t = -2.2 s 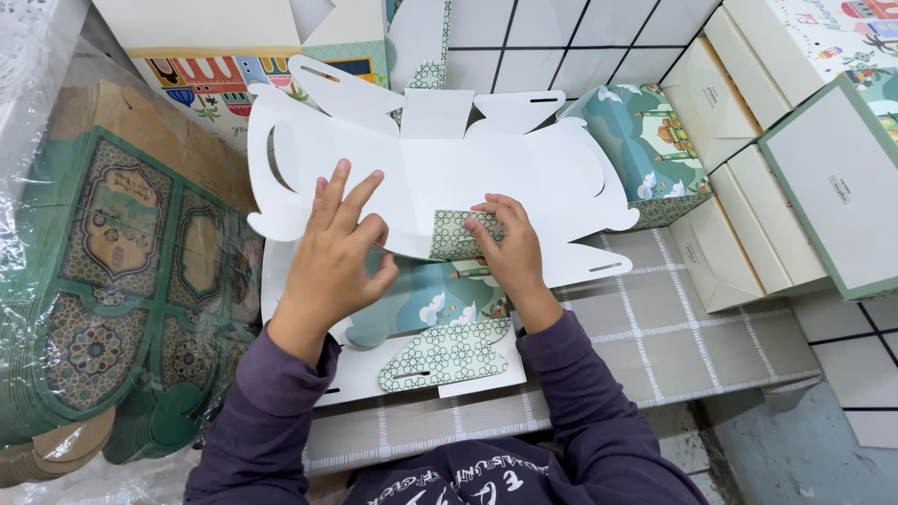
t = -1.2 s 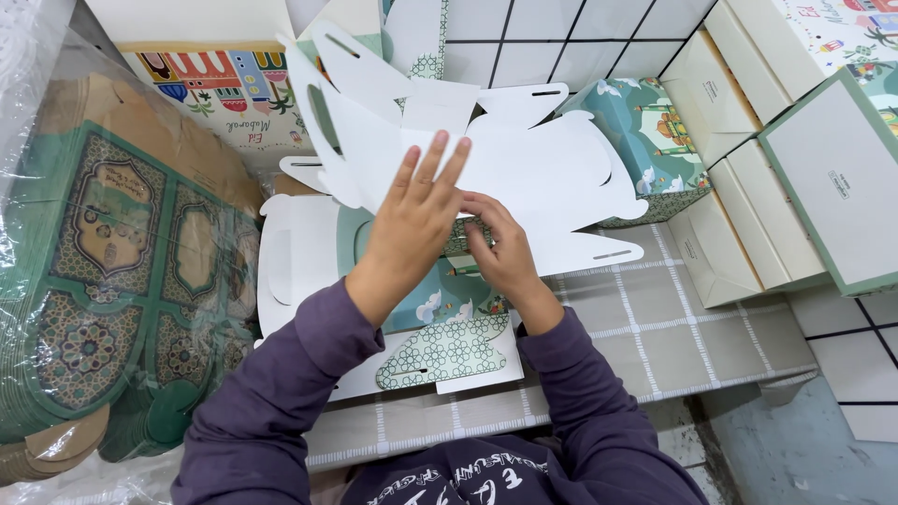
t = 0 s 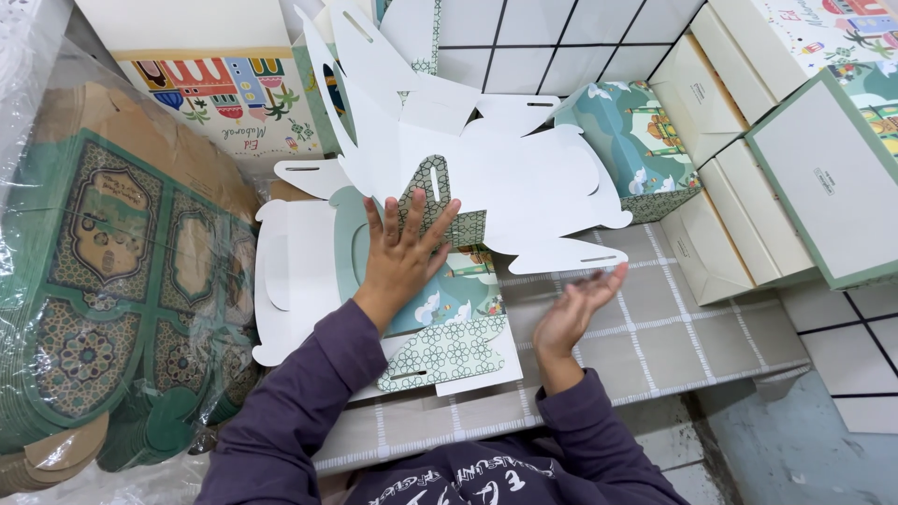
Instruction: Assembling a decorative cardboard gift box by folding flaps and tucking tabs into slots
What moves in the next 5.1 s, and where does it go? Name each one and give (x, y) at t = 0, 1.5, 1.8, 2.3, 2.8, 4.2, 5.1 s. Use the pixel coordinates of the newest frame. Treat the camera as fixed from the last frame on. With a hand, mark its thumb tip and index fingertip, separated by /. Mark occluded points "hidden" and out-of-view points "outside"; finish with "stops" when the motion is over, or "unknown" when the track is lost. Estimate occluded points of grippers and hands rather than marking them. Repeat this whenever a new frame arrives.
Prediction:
teal and white cardboard gift box: (446, 166) (444, 142) (440, 142) (438, 138) (470, 149) (467, 145) (466, 153)
left hand: (447, 237)/(463, 206) (439, 237)/(457, 211) (441, 236)/(463, 218) (444, 241)/(474, 228) (456, 287)/(475, 287) (415, 234)/(303, 177) (390, 215)/(398, 201)
right hand: (570, 279)/(628, 266) (469, 199)/(548, 175) (464, 207)/(537, 179) (474, 216)/(507, 181) (442, 246)/(562, 177) (572, 171)/(585, 130) (520, 189)/(577, 125)

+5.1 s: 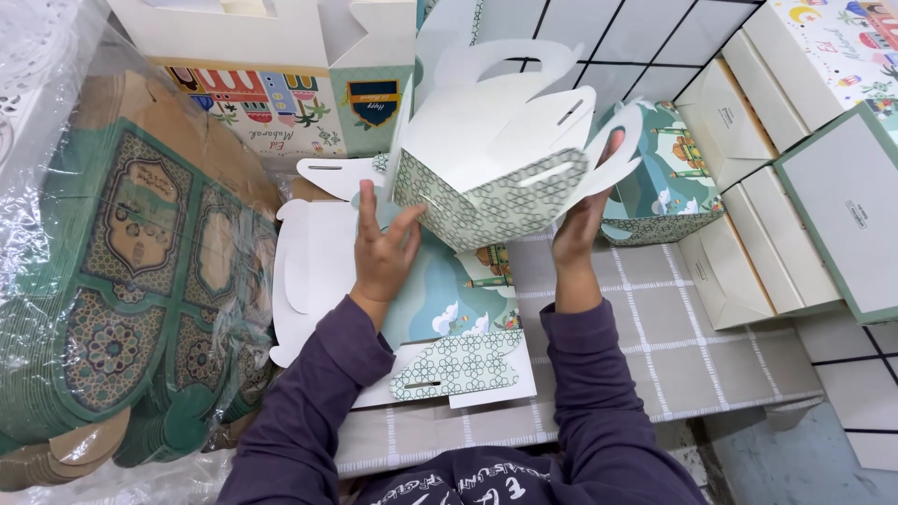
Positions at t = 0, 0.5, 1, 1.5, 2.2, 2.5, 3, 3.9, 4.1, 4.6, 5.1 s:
teal and white cardboard gift box: (494, 161) (480, 156) (463, 158) (451, 160) (451, 163) (453, 163) (452, 161) (462, 154) (461, 153) (472, 167) (490, 173)
left hand: (412, 218)/(422, 205) (425, 228)/(423, 195) (430, 229)/(419, 222) (433, 230)/(415, 231) (434, 235)/(415, 233) (410, 218)/(392, 224) (397, 205)/(383, 216) (386, 205)/(329, 168) (384, 198)/(358, 168) (440, 231)/(399, 184) (392, 210)/(402, 218)
right hand: (548, 201)/(608, 141) (481, 237)/(572, 152) (498, 221)/(554, 154) (480, 210)/(580, 178) (474, 220)/(490, 207) (483, 234)/(493, 231) (483, 247)/(489, 247) (496, 212)/(508, 194) (501, 218)/(517, 188) (482, 240)/(529, 180) (527, 205)/(585, 185)

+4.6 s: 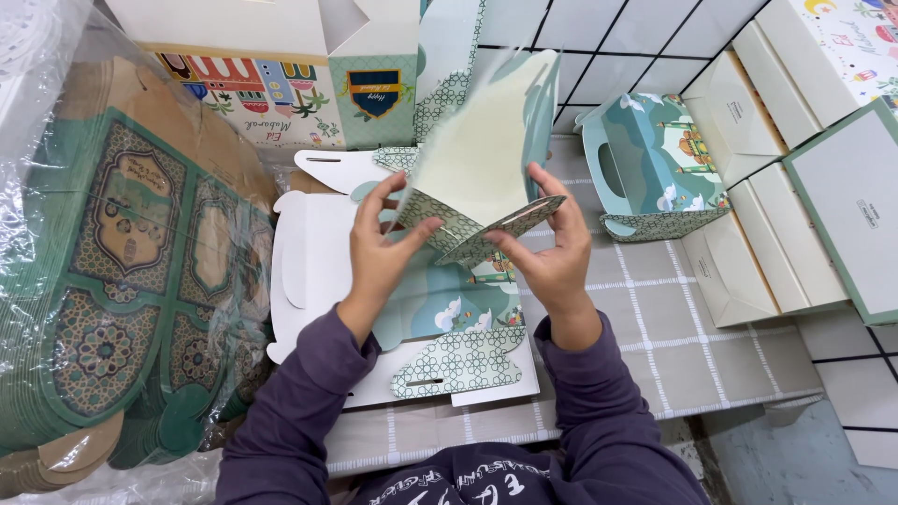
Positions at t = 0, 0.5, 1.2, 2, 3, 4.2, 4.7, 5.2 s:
teal and white cardboard gift box: (477, 157) (495, 164) (507, 173) (470, 174) (430, 169) (452, 168) (448, 171) (448, 203)
left hand: (443, 223)/(401, 174) (394, 201)/(404, 209) (463, 320)/(452, 189) (477, 276)/(408, 175) (434, 219)/(318, 158) (478, 271)/(360, 172) (399, 236)/(323, 143) (357, 224)/(338, 160)
right hand: (486, 234)/(536, 172) (534, 197)/(594, 178) (521, 211)/(577, 161) (513, 236)/(508, 232) (500, 256)/(491, 257) (471, 241)/(499, 175) (527, 190)/(590, 156) (553, 189)/(572, 154)

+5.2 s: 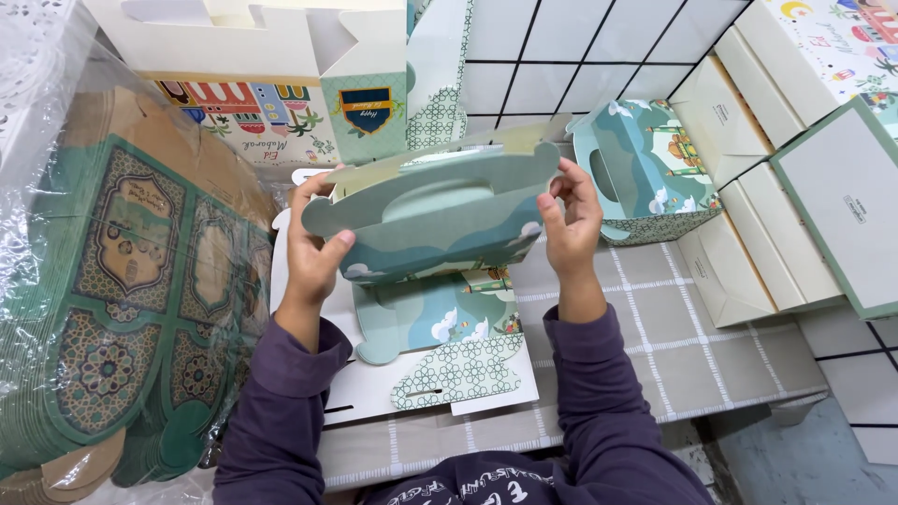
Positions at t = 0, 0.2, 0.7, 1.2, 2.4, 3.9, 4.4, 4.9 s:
teal and white cardboard gift box: (438, 213) (436, 214) (452, 226) (453, 230) (439, 222) (430, 210) (457, 182) (438, 160)
left hand: (349, 237)/(328, 175) (336, 228)/(313, 184) (358, 245)/(346, 216) (350, 226)/(332, 215) (320, 210)/(305, 210) (322, 205)/(307, 195) (418, 249)/(348, 180) (366, 215)/(326, 178)
right hand: (541, 196)/(558, 161) (529, 209)/(569, 147) (557, 202)/(567, 189) (557, 203)/(568, 201) (542, 197)/(580, 155) (539, 335)/(611, 287) (499, 243)/(554, 208) (496, 227)/(528, 189)

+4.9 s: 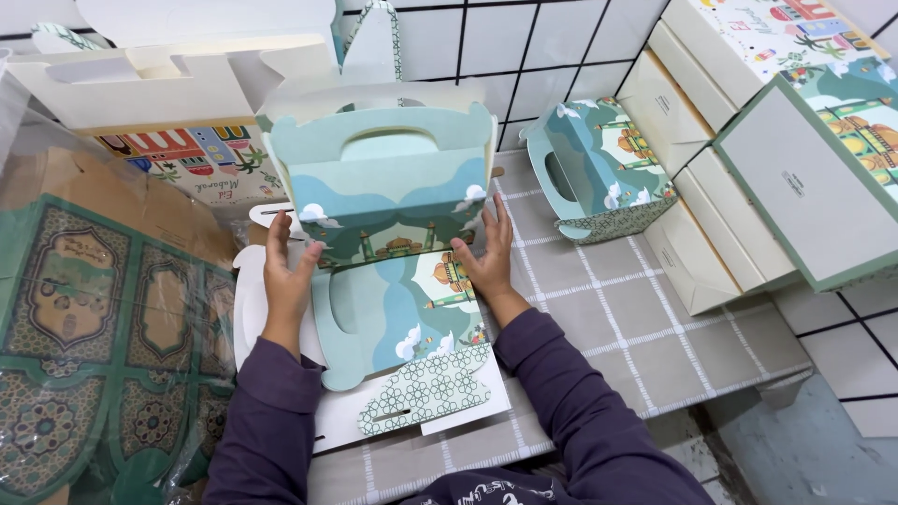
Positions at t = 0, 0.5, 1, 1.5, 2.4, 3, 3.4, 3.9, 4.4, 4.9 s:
teal and white cardboard gift box: (386, 182) (378, 177) (380, 173) (381, 170) (404, 173) (412, 172) (415, 180) (399, 195) (409, 190) (409, 191)
left hand: (319, 244)/(279, 212) (320, 242)/(281, 213) (324, 241)/(276, 210) (336, 248)/(283, 209) (365, 277)/(323, 216) (376, 288)/(346, 229) (385, 300)/(360, 233) (372, 284)/(340, 223) (388, 295)/(369, 239) (389, 294)/(371, 239)
right hand: (452, 242)/(480, 201) (455, 234)/(473, 205) (454, 231)/(470, 206) (459, 227)/(490, 194) (414, 184)/(425, 142) (392, 219)/(398, 200) (422, 198)/(429, 201) (416, 222)/(425, 228) (418, 217)/(431, 222) (424, 215)/(431, 226)

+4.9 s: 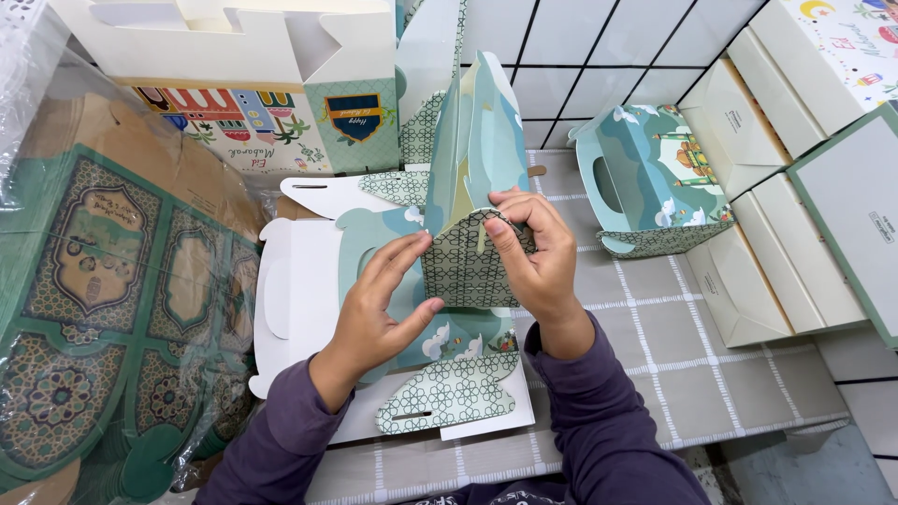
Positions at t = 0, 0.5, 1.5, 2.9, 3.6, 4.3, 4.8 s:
teal and white cardboard gift box: (477, 189) (474, 191) (364, 192) (356, 217) (355, 220) (357, 227) (357, 249)
left hand: (440, 298)/(429, 237) (440, 295)/(426, 237) (285, 222)/(225, 159) (398, 279)/(397, 260) (399, 280)/(400, 261) (437, 316)/(436, 282) (405, 279)/(381, 227)
right hand: (491, 219)/(495, 230) (490, 222)/(493, 233) (503, 179)/(546, 116) (444, 257)/(457, 250) (431, 270)/(445, 258) (451, 275)/(466, 218) (494, 225)/(484, 198)

